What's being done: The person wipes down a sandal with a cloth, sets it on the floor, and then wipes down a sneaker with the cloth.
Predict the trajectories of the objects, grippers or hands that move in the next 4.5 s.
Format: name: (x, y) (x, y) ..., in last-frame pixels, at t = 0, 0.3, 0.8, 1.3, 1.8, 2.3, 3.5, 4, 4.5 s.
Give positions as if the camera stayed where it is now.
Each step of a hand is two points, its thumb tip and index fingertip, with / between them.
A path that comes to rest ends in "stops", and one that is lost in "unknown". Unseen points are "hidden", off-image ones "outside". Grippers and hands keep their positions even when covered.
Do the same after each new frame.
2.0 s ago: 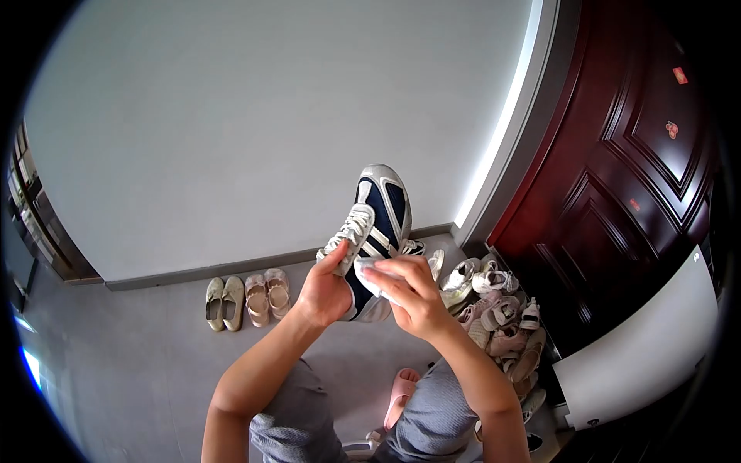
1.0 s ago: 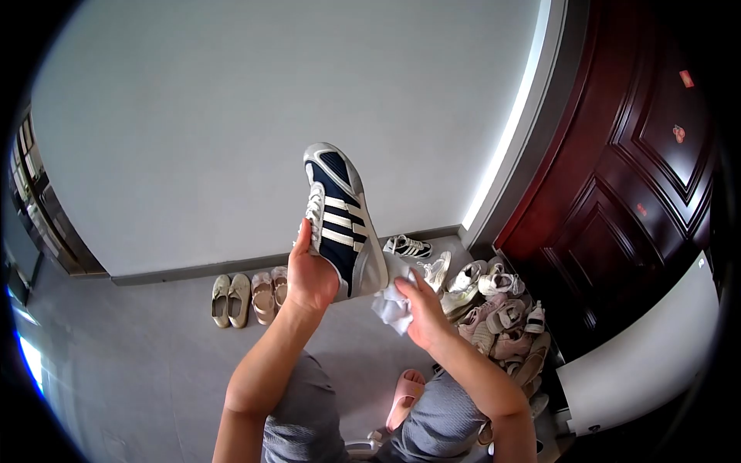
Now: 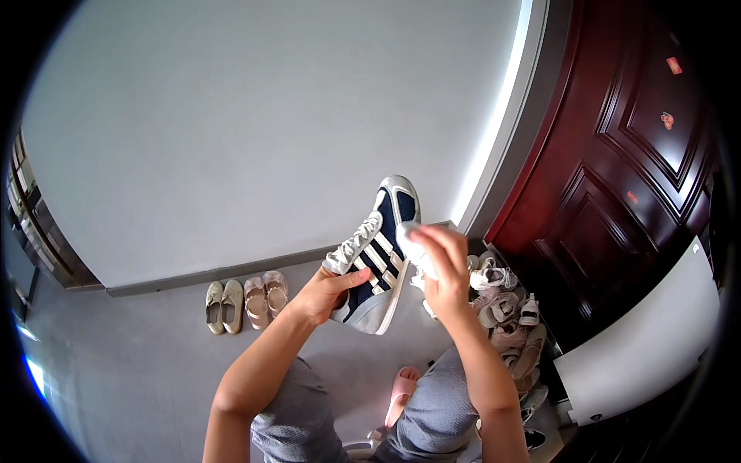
navy sneaker with white stripes: (380, 257) (376, 252) (370, 245) (367, 244) (362, 242) (361, 239) hidden (367, 252) (369, 251)
white wiping cloth: (413, 247) (400, 269) (393, 275) (367, 304) (357, 301) (347, 309) (404, 234) (402, 222) (404, 223)
left hand: (369, 273)/(375, 254) (361, 261)/(369, 249) (351, 252)/(364, 242) (341, 242)/(364, 240) (344, 243)/(370, 240) (341, 240)/(366, 235) unknown
right hand: (423, 252)/(415, 232) (413, 275)/(400, 255) (404, 283)/(390, 261) (373, 309)/(357, 301) (367, 312)/(355, 300) (357, 328)/(343, 318) (415, 236)/(400, 225) (411, 230)/(390, 218) (420, 231)/(403, 208)

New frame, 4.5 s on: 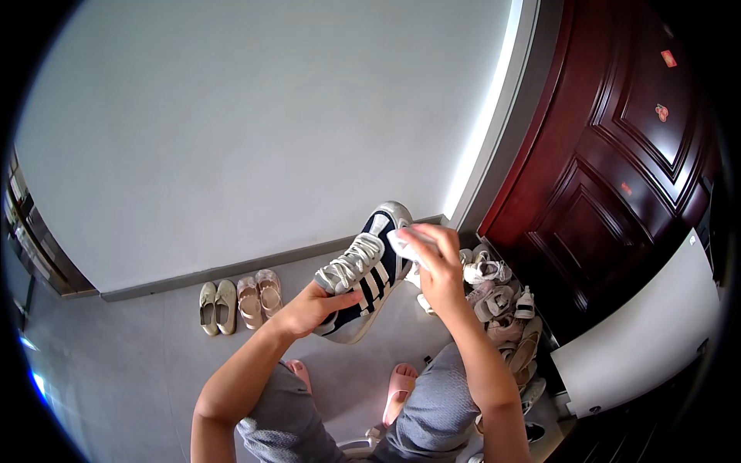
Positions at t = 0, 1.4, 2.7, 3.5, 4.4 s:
navy sneaker with white stripes: (366, 272) (370, 278) (327, 280) (314, 272) (330, 272)
white wiping cloth: (404, 244) (367, 330) (395, 292) (385, 295) (357, 319)
left hand: (359, 294)/(367, 276) (350, 274)/(373, 280) (391, 312)/(391, 315) (336, 269)/(358, 286) (350, 274)/(360, 276)
right hand: (420, 251)/(403, 230) (380, 335)/(358, 323) (401, 303)/(397, 279) (390, 308)/(372, 295) (374, 323)/(352, 317)

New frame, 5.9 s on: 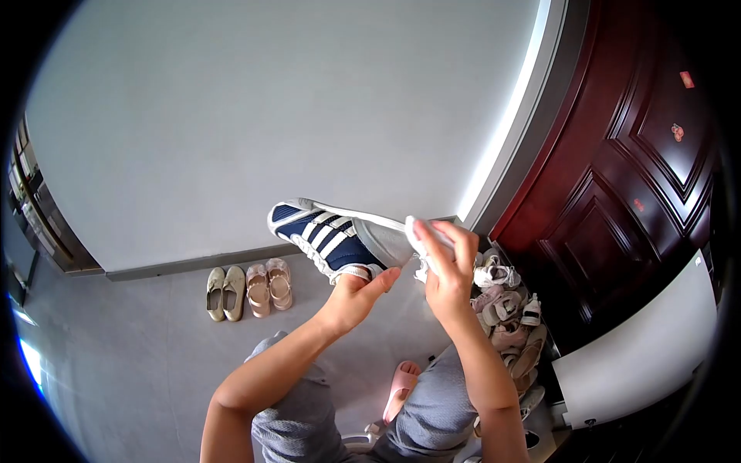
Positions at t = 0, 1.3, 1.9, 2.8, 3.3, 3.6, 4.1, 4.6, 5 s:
navy sneaker with white stripes: (342, 238) (345, 247) (374, 245) (375, 247) (374, 256) (382, 251) (393, 261) (394, 248) (394, 258)
white wiping cloth: (419, 240) (406, 240) (391, 258) (395, 247) (406, 242) (400, 240) (411, 240) (378, 262) (389, 249)
left hand: (395, 274)/(394, 279) (383, 266)/(391, 268) (372, 251)/(390, 238) (350, 234)/(378, 232) (365, 247)/(367, 249) (352, 237)/(371, 239) (353, 239)/(378, 244) stops
right hand: (431, 250)/(418, 223) (420, 252)/(407, 226) (401, 268)/(387, 250) (411, 256)/(397, 234) (419, 254)/(407, 228) (411, 253)/(400, 229) (418, 252)/(409, 229) (386, 277)/(369, 262) (397, 263)/(382, 243)

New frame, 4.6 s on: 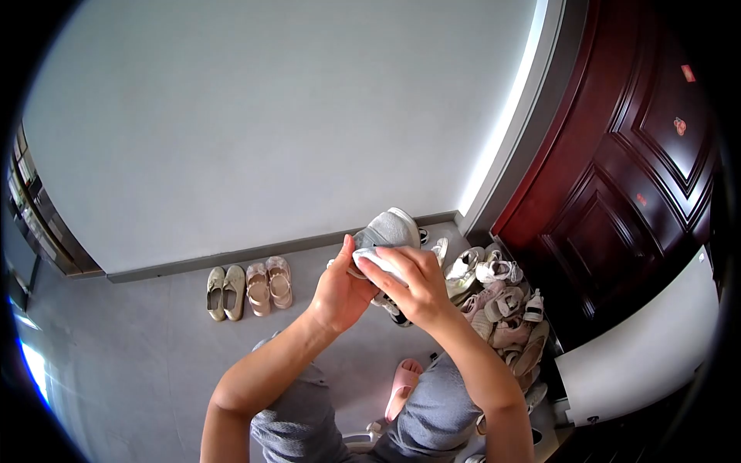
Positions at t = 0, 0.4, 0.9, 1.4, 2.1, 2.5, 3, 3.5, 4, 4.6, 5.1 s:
navy sneaker with white stripes: (389, 245) (389, 256) (391, 262) (387, 259) (393, 284) (391, 288) (390, 288) (387, 283) (383, 283) (372, 285) (376, 283)
white wiping cloth: (373, 260) (384, 247) (412, 230) (385, 253) (425, 239) (389, 271) (386, 268) (412, 251) (392, 263) (387, 271) (410, 247)
left hand: (348, 233)/(378, 240) (349, 236)/(377, 241) (345, 228)/(372, 239) (364, 241)/(377, 235) (365, 240)/(373, 241) (367, 240)/(378, 244) (370, 242)/(377, 248) (366, 235)/(374, 239) (357, 234)/(366, 239) (357, 233)/(368, 238) (369, 243)/(378, 246)
right hand: (381, 275)/(363, 261) (392, 261)/(376, 241) (421, 245)/(408, 215) (396, 263)/(379, 244) (429, 248)/(422, 226) (396, 281)/(381, 268) (390, 282)/(375, 267) (416, 261)/(404, 242) (402, 272)/(385, 262) (395, 279)/(379, 269) (417, 255)/(405, 237)

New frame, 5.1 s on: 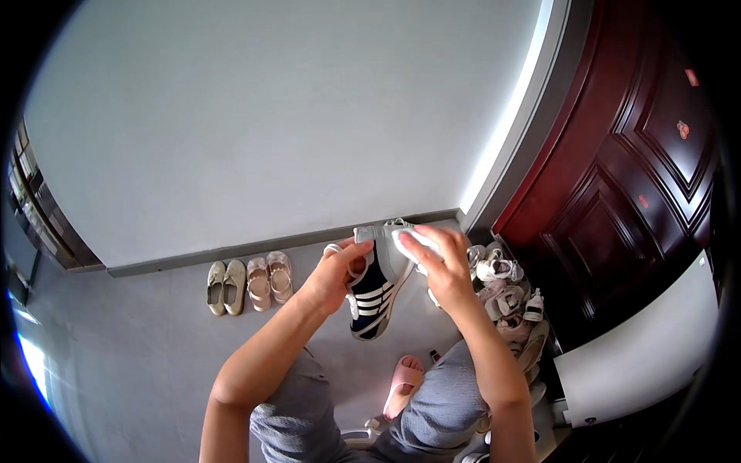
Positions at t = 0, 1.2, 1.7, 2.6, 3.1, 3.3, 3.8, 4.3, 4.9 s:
navy sneaker with white stripes: (375, 280) (387, 268) (372, 245) (356, 236) (379, 202) (372, 225) (375, 222) (396, 238) (408, 220)
white wiping cloth: (410, 245) (396, 248) (413, 234) (395, 250) (411, 249) (389, 262) (385, 258) (412, 243) (471, 218)
left hand: (369, 240)/(378, 243) (366, 249)/(383, 249) (383, 267)/(388, 250) (394, 279)/(393, 265) (385, 276)/(387, 247) (375, 262)/(381, 246) (366, 269)/(375, 243) (382, 294)/(395, 274) (380, 282)/(392, 266)
right hand: (417, 253)/(405, 235) (406, 256)/(392, 236) (424, 248)/(410, 222) (407, 260)/(388, 241) (419, 258)/(406, 237) (396, 272)/(378, 254) (396, 263)/(383, 250) (418, 253)/(406, 233) (469, 222)/(475, 201)

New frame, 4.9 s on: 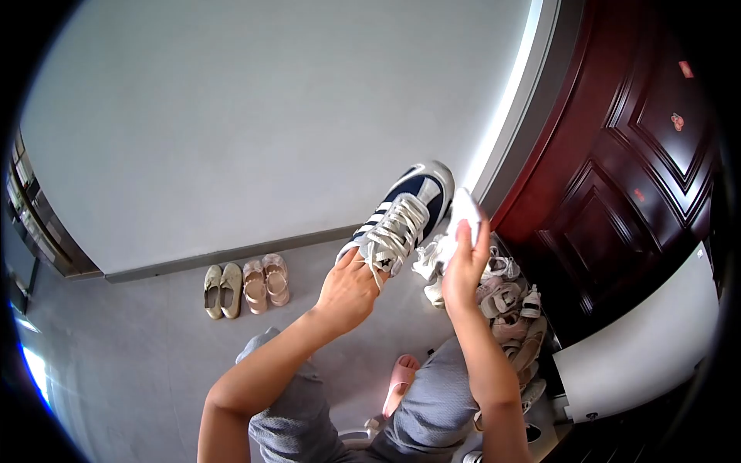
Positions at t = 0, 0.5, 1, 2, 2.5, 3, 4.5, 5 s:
navy sneaker with white stripes: (401, 220) (415, 242) (417, 245) (363, 231) (359, 250) (357, 254) (362, 251) (363, 251)
white wiping cloth: (464, 216) (481, 220) (489, 224) (465, 223) (415, 232) (375, 259) (416, 232) (372, 272)
left hand: (374, 283)/(386, 267) (371, 300)/(384, 290) (372, 247)/(384, 238) (379, 257)/(381, 245) (385, 279)/(385, 265) (390, 289)/(393, 275) (397, 281)/(400, 260) (386, 291)/(391, 275)
right hand: (462, 220)/(468, 199) (457, 217)/(468, 202) (469, 216)/(477, 208) (462, 229)/(475, 199) (424, 240)/(416, 215) (386, 264)/(375, 246) (428, 243)/(416, 214) (387, 276)/(364, 263)

